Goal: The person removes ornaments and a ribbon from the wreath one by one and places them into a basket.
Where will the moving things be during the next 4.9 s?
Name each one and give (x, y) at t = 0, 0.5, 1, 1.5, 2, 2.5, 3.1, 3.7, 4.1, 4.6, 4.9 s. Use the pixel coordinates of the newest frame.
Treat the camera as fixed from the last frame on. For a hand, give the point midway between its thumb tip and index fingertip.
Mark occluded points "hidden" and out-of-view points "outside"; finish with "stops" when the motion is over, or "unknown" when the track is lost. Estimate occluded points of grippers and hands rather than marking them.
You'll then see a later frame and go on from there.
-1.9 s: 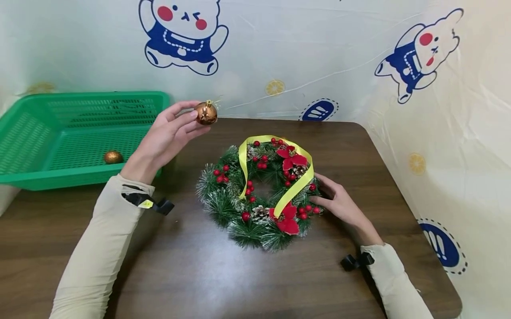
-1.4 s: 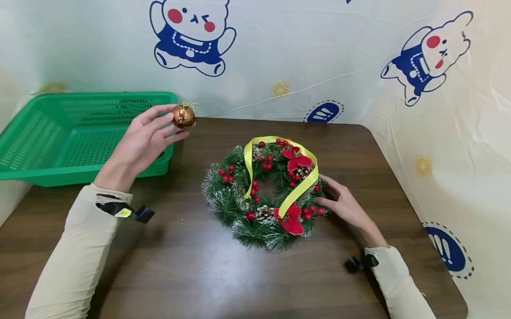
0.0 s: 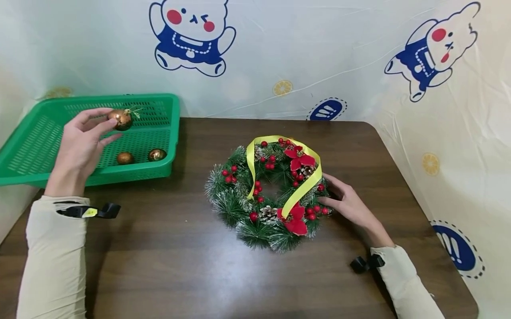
large shiny bronze ball ornament: (120, 120) (95, 123) (89, 132) (112, 159) stops
green Christmas wreath: (267, 193) (267, 193) (267, 193) (267, 193) (267, 193) (267, 193) (267, 193) (268, 197) (267, 202) (271, 207) (272, 209)
left hand: (104, 115) (83, 117) (82, 124) (79, 126) (80, 123) (86, 118) (108, 115) (154, 126) (186, 136) (212, 133) (220, 132)

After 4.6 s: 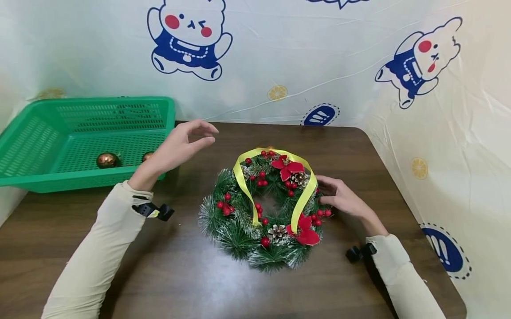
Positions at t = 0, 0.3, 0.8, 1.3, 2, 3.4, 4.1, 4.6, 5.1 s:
small matte copper ball ornament: hidden hidden (247, 155) (247, 155) (246, 155) (243, 150) (239, 146) (233, 138) (228, 131)
left hand: (208, 135) (215, 134) (228, 142) (230, 143) (237, 151) (235, 148) (231, 142) (225, 134) (220, 127)

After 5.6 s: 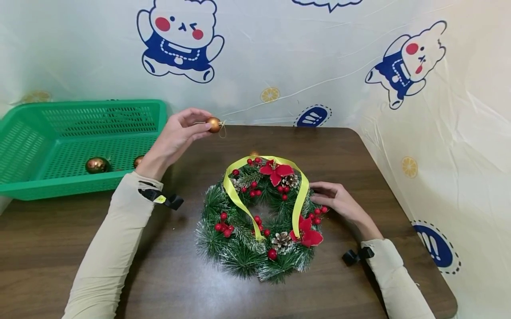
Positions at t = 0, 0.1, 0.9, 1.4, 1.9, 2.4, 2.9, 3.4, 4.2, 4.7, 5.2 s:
small matte copper ball ornament: (213, 125) (212, 124) (183, 128) (147, 123) (107, 122) (80, 125) (93, 132) (135, 155) stops
left hand: (203, 121) (202, 120) (171, 123) (133, 119) (92, 118) (69, 122) (82, 130) (83, 130) (90, 125) (109, 126) (130, 130)

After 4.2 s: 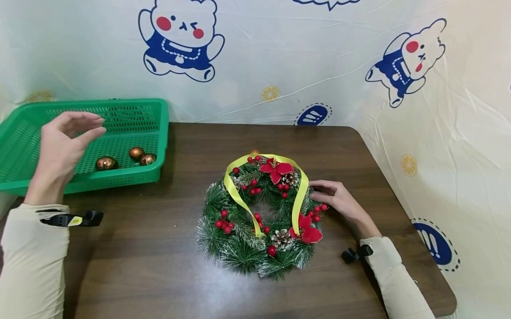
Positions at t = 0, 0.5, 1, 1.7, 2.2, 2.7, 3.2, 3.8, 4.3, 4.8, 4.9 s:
left hand: (93, 123) (112, 124) (132, 129) (161, 135) (181, 132) (198, 128) (211, 129) (219, 129) (231, 138) (239, 149) (239, 149)

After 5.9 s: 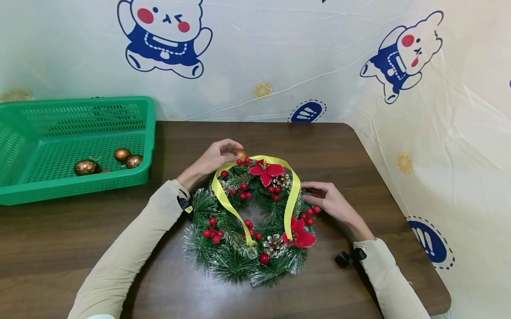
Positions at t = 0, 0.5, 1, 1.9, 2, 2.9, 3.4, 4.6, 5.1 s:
small glittery copper ball ornament: (241, 154) (239, 150) (237, 148) (242, 147) (241, 146) (228, 134) (226, 129) (194, 117) (167, 122)
left hand: (233, 153) (231, 149) (230, 146) (233, 145) (232, 144) (221, 133) (218, 126) (187, 113) (156, 117)

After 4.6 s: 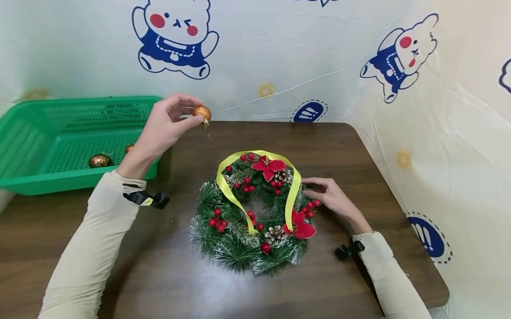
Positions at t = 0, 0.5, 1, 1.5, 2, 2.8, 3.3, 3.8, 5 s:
small glittery copper ball ornament: (202, 113) (175, 119) (153, 122) (134, 115) (121, 116) (115, 123) (105, 140) stops
left hand: (195, 110) (167, 114) (146, 118) (130, 114) (116, 115) (108, 120) (108, 120) (117, 119) (166, 128)

